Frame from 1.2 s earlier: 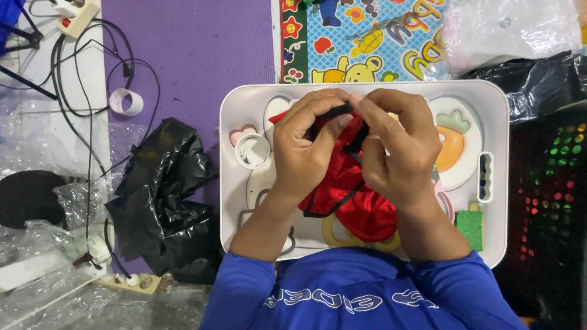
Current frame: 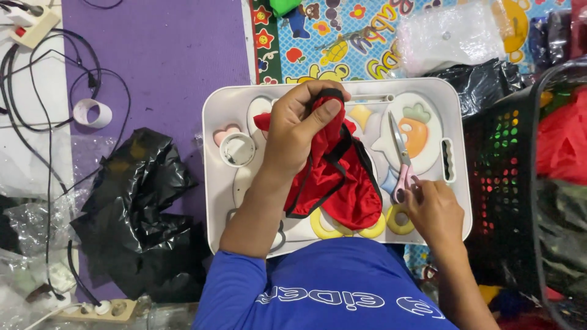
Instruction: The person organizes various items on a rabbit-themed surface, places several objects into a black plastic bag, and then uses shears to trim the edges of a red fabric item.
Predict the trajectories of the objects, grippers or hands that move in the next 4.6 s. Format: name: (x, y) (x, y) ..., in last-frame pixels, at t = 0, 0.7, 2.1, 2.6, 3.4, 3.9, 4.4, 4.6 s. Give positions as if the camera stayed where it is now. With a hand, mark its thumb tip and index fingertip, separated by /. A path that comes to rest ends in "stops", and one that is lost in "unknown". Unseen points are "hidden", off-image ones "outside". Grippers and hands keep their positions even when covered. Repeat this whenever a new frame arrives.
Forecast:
red fabric item with black trim: (332, 167) (332, 181) (338, 184) (347, 180) (353, 183) (362, 186) stops
pink-handled scissors: (405, 160) (432, 158) (412, 168) (412, 169) (426, 166) (413, 170) (423, 171) (417, 171)
left hand: (337, 102)/(342, 94) (339, 107)/(354, 108) (359, 132)/(373, 136) (355, 132)/(371, 131) (355, 131)/(368, 129) (360, 133)/(373, 128) (365, 135)/(376, 130) (367, 139)/(377, 130)
right hand: (406, 193)/(420, 188) (410, 199)/(413, 183) (420, 207)/(431, 186) (414, 212)/(431, 187) (422, 209)/(443, 185) (415, 205)/(432, 189) (429, 209)/(444, 187) (433, 208)/(440, 190)

